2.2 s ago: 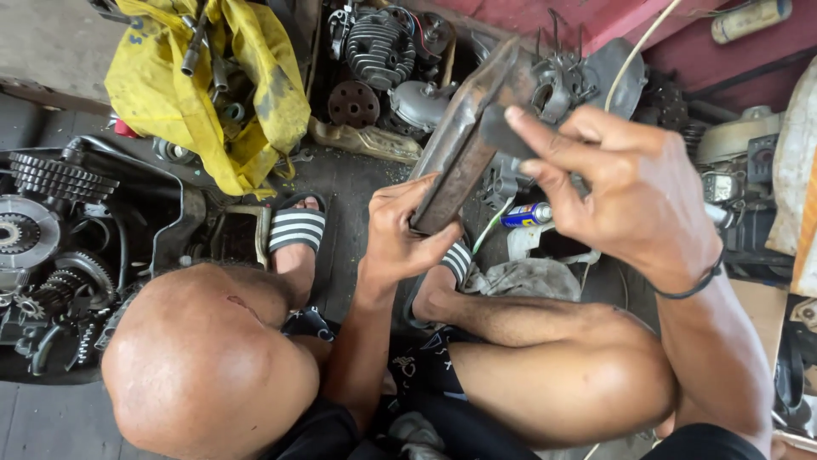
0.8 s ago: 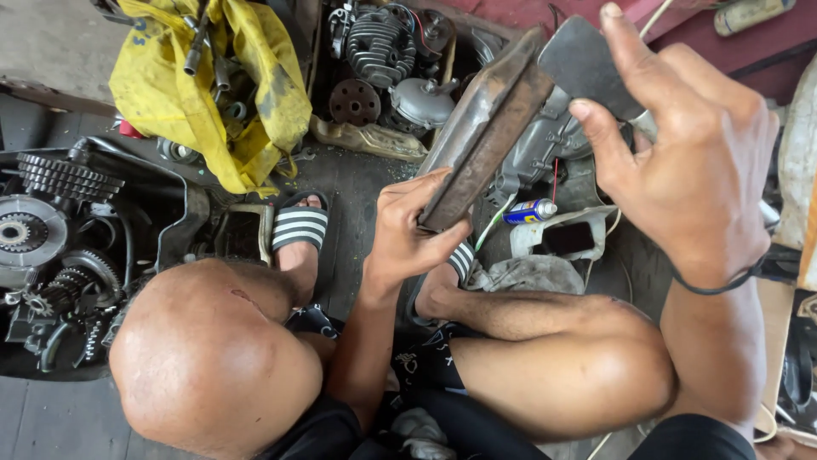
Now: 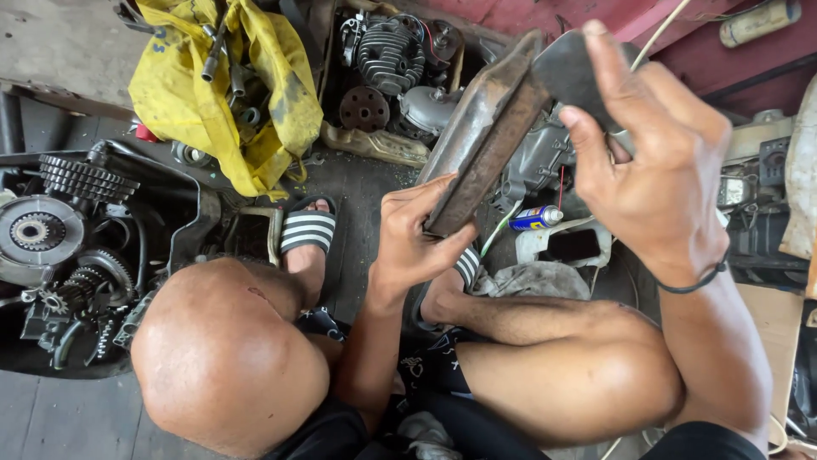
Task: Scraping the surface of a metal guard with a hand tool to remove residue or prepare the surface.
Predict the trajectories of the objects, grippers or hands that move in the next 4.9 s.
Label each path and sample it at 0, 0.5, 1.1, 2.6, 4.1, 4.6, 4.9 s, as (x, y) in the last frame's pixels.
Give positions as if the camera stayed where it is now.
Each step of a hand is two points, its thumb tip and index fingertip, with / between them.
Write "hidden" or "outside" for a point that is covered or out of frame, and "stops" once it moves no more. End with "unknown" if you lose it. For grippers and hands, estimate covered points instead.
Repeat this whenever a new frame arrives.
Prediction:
rusty metal guard: (485, 132) (481, 134) (472, 134) (456, 132) (445, 112) stops
scraper with flat dark blade and silver handle: (574, 77) (563, 68) (527, 92) (481, 134) (447, 161) (445, 161) (430, 193)
left hand: (469, 226)/(469, 194) (465, 222)/(467, 191) (459, 220)/(463, 193) (453, 217)/(456, 191) (447, 202)/(446, 172) (445, 202)/(442, 156) (446, 200)/(438, 141)
right hand: (571, 108)/(587, 28) (572, 99)/(576, 29) (550, 120)/(540, 58) (504, 154)/(489, 100) (479, 180)/(449, 131) (477, 177)/(448, 135) (486, 211)/(434, 169)

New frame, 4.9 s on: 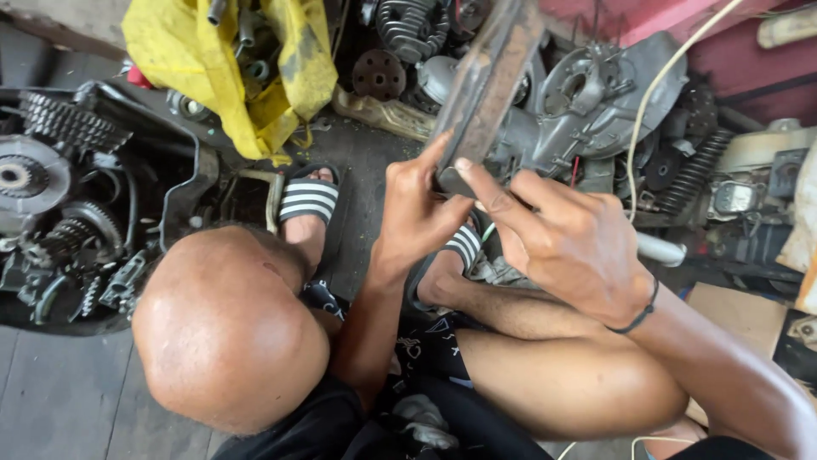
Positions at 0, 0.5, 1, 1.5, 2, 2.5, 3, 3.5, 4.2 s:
rusty metal guard: (486, 89) (501, 101) (496, 107) (494, 111) (502, 107) (497, 101) (496, 102) stops
scraper with flat dark blade and silver handle: (457, 180) (487, 157) (493, 147) (492, 151) (475, 174) (467, 177) (478, 165) (476, 161) (500, 138)
left hand: (471, 188)/(470, 125) (477, 200)/(486, 153) (471, 203)/(479, 174) (471, 207)/(478, 172) (473, 206)/(479, 177) (473, 202)/(477, 153) (474, 202)/(476, 146) (469, 201)/(474, 155) (473, 205)/(476, 161)
right hand: (513, 203)/(467, 155) (522, 179)/(499, 131) (524, 169)/(508, 117) (527, 170)/(505, 126) (527, 192)/(491, 149) (523, 194)/(483, 150) (524, 169)/(491, 137) (512, 165)/(487, 133) (534, 152)/(508, 120)

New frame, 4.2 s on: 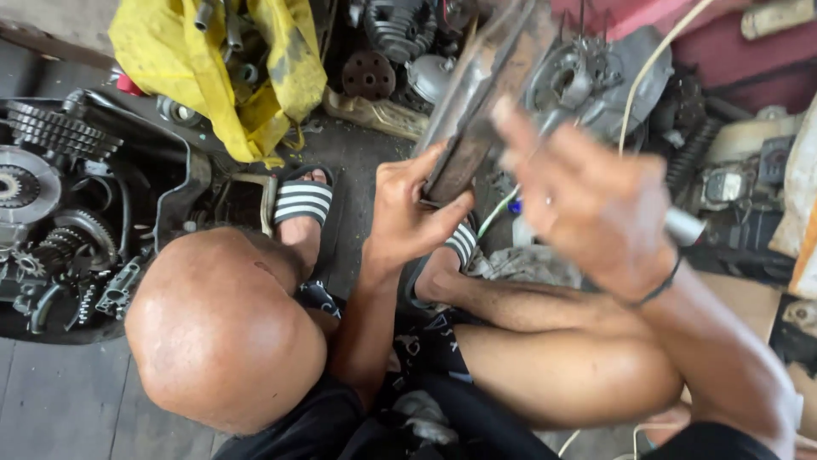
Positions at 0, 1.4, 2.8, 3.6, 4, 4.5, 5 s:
rusty metal guard: (483, 97) (491, 117) (490, 115) (487, 115) (485, 113) (478, 106) (472, 106)
scraper with flat dark blade and silver handle: (489, 128) (562, 68) (552, 78) (552, 72) (524, 101) (502, 105) (495, 109)
left hand: (465, 196)/(467, 152) (470, 207)/(474, 184) (466, 207)/(468, 190) (466, 205)/(473, 180) (464, 202)/(469, 183) (460, 198)/(461, 175) (460, 196)/(461, 181)
right hand: (524, 140)/(496, 109) (581, 102)/(581, 31) (574, 114)/(573, 46) (571, 96)/(574, 31) (545, 126)/(541, 65) (531, 129)/(518, 71) (519, 130)/(509, 75)

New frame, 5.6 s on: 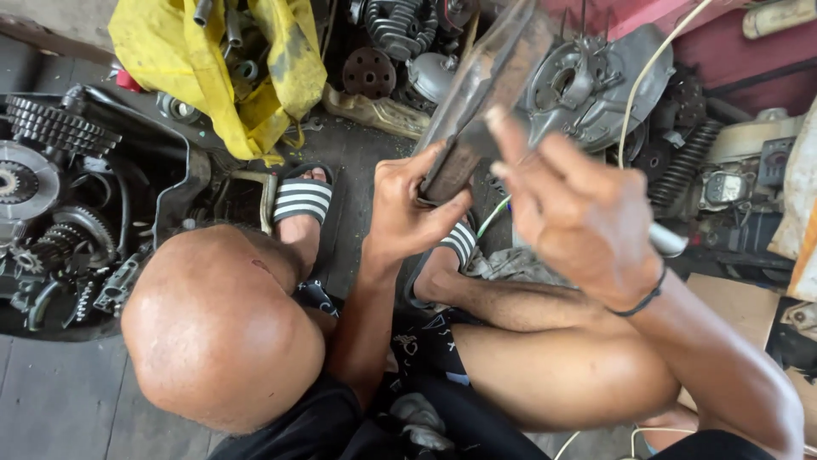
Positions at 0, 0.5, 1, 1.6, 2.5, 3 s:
rusty metal guard: (481, 97) (482, 90) (477, 88) (472, 88) (515, 124) (495, 151)
scraper with flat dark blade and silver handle: (480, 138) (457, 158) (454, 155) (514, 116) (604, 82) (563, 121)
left hand: (466, 194)/(467, 175) (461, 188)/(466, 148) (461, 185)/(457, 125) (471, 168)/(465, 131) (463, 181)/(480, 165) (473, 182)/(490, 124)
right hand: (511, 156)/(498, 106) (498, 176)/(472, 130) (495, 162)/(471, 125) (525, 147)/(530, 77) (547, 129)/(552, 65) (498, 187)/(525, 110)

